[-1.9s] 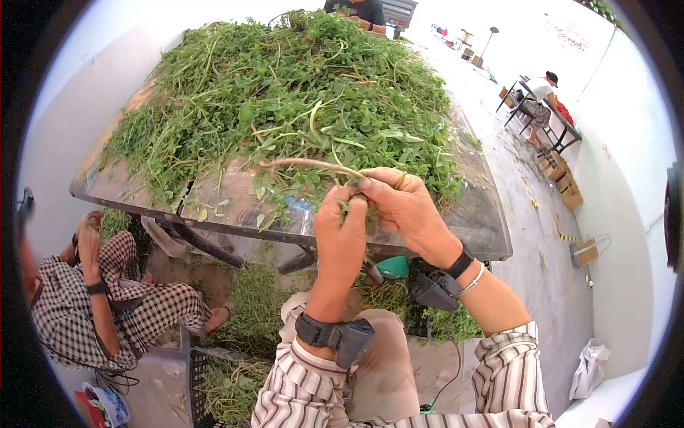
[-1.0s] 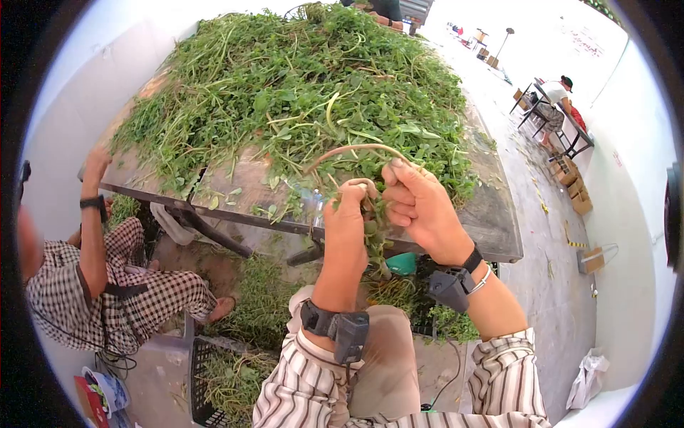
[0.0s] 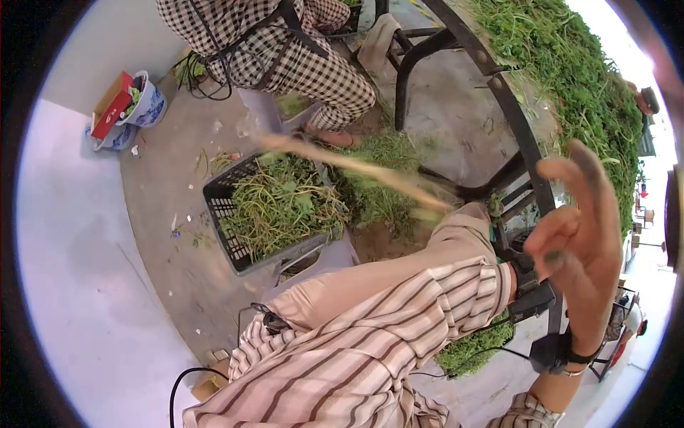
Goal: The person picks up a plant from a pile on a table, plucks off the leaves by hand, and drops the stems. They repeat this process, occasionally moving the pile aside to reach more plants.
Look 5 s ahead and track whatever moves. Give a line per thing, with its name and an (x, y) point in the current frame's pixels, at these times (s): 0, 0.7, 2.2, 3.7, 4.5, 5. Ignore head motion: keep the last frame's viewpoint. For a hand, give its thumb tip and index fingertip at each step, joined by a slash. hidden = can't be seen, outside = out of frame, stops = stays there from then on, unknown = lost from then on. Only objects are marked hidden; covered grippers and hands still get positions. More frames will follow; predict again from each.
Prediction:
left hand: (584, 214)/(585, 226) (604, 241)/(594, 251) (477, 312)/(494, 293) (409, 265)/(428, 243) (439, 192)/(441, 169) (519, 185)/(528, 174)
right hand: (571, 239)/(564, 157) (487, 376)/(488, 370) (450, 383)/(450, 381) outside (586, 244)/(586, 215) (599, 230)/(602, 204)

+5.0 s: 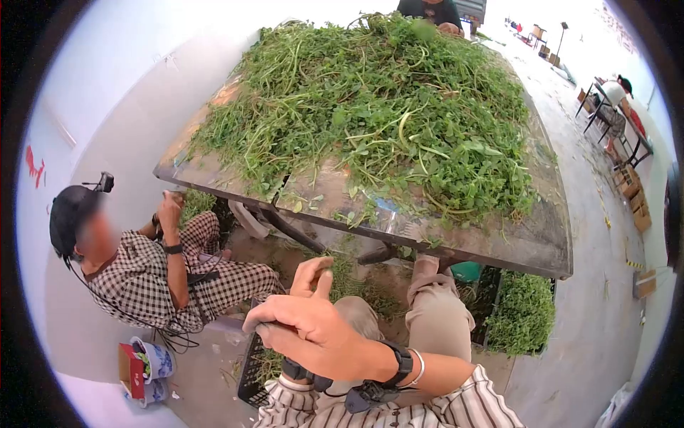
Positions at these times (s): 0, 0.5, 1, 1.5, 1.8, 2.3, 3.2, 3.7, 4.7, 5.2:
large pile of leafy green plants: (369, 112) (369, 112) (369, 112) (369, 112) (419, 117) (412, 111) (368, 109) stops
left hand: (330, 270)/(329, 256) (436, 265)/(448, 248) (374, 190)/(377, 174) (467, 229)/(488, 203) (469, 208)/(484, 196) (446, 177)/(463, 166) (414, 225)/(413, 202) (358, 184)/(350, 177) (343, 118)/(342, 116) (306, 162)/(314, 162)
right hand: (268, 332)/(252, 321) (302, 290)/(289, 269) (310, 267)/(297, 252) (330, 256)/(322, 237) (349, 245)/(341, 226) (365, 240)/(358, 222) (351, 245)/(339, 233) (341, 246)/(329, 235) (334, 247)/(319, 238) (338, 238)/(325, 230)

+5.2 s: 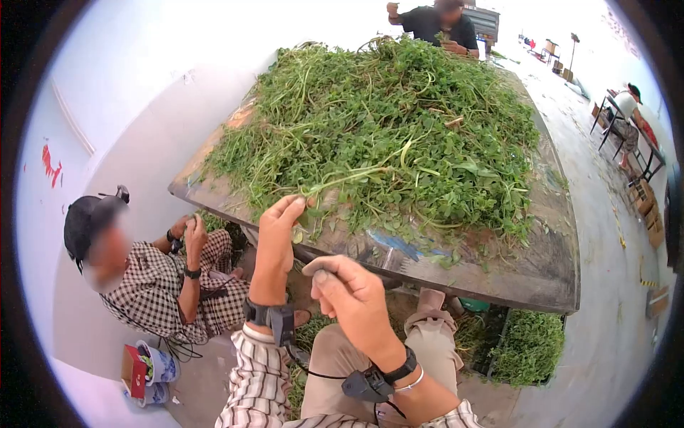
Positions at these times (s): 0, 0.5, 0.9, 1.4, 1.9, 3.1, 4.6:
thin sprig with a broad leaf: (340, 181) (344, 249) (327, 239) (329, 264) (279, 275) hidden hidden
small bunch of green sprigs: hidden hidden hidden hidden hidden (378, 165) (303, 254)
left hand: (301, 199)/(310, 198) (309, 259)/(319, 259) (312, 263)/(325, 257) (340, 268)/(337, 256) (291, 281)/(291, 273) (364, 170)/(366, 166) (301, 294)/(299, 280)
right hand: (321, 279)/(310, 271) (373, 243)/(360, 238) (381, 242)/(370, 246) (363, 249)/(352, 253) (359, 251)/(346, 238) (355, 255)/(344, 249) (339, 254)/(333, 250)

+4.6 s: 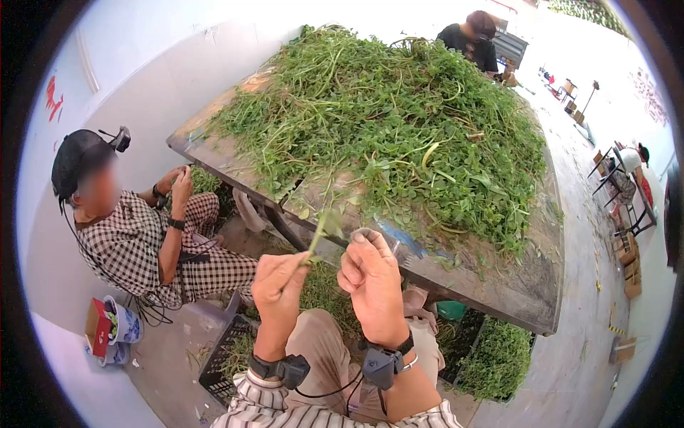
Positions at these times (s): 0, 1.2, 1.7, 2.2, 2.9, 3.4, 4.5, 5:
small bunch of green sprigs: (320, 230) (312, 235) (297, 249) (303, 256) (350, 235) (381, 229) (434, 223) (399, 244)
left hand: (309, 272)/(311, 256) (298, 244)/(309, 225) (270, 235)/(274, 231) (286, 247)/(292, 247) (322, 210)/(316, 204) (327, 194)/(322, 191) (349, 234)/(345, 220) (336, 229)/(335, 228)
right hand: (363, 236)/(355, 231) (327, 260)/(327, 248) (321, 264)/(320, 254) (308, 270)/(311, 236) (337, 252)/(336, 242) (366, 237)/(355, 234) (424, 226)/(411, 218) (372, 233)/(363, 222)

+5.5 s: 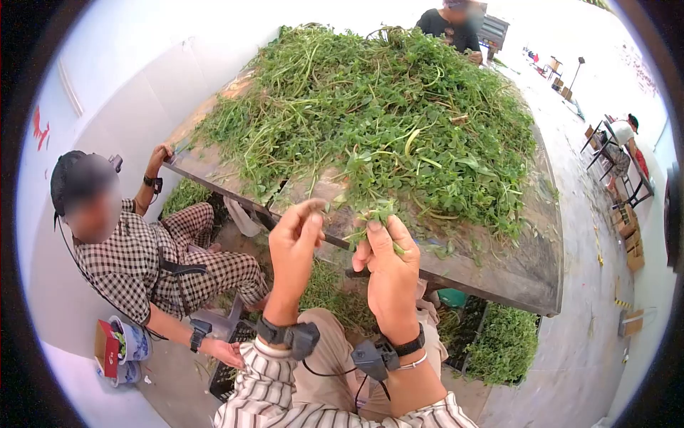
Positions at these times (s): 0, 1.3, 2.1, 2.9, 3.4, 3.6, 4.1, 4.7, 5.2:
small bunch of green sprigs: (376, 223) (378, 226) (364, 219) (367, 219) (372, 216) (369, 219) (352, 214) (354, 214) (348, 226)
leafy green sprig: hidden (319, 159) (293, 158) (290, 154) (299, 179) (308, 193) (318, 216) hidden hidden
left hand: (316, 217)/(321, 205) (317, 180)/(314, 183) (289, 162)/(296, 162) (288, 156)/(302, 153) (298, 191)/(312, 182) (309, 207)/(328, 193) (333, 229)/(333, 207) (287, 237)/(274, 215) (300, 241)/(287, 217)
right hand: (373, 224)/(363, 232) (378, 228)/(367, 223) (360, 226)/(350, 224) (360, 222)/(348, 219) (364, 220)/(357, 217) (357, 222)/(357, 208) (362, 222)/(359, 211) (380, 221)/(376, 218) (369, 224)/(364, 218)

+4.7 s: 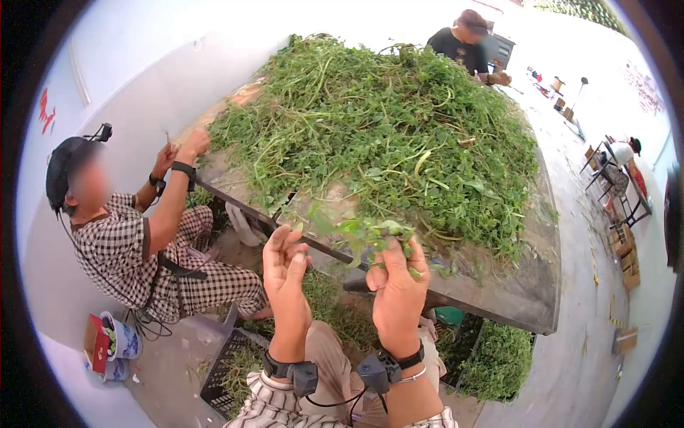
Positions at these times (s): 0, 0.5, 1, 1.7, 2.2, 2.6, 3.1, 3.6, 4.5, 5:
small bunch of green sprigs: (369, 232) (363, 244) (358, 254) (357, 251) (349, 253) (343, 251) (346, 253) (355, 256) (355, 263) (360, 254)
left hand: (299, 251)/(286, 227) (315, 256)/(303, 232) (357, 253)/(361, 237) (345, 249)/(343, 242) (325, 243)/(327, 235) (321, 241)/(321, 235) (334, 246)/(328, 239) (341, 260)/(337, 252) (300, 243)/(308, 247) (264, 252)/(264, 249)
right hand: (394, 240)/(390, 237) (384, 242)/(378, 236) (362, 258)/(364, 247) (353, 264)/(357, 246) (341, 266)/(340, 245) (344, 264)/(339, 247) (344, 267)/(345, 250) (354, 266)/(354, 259) (369, 249)/(361, 249) (389, 243)/(378, 240)

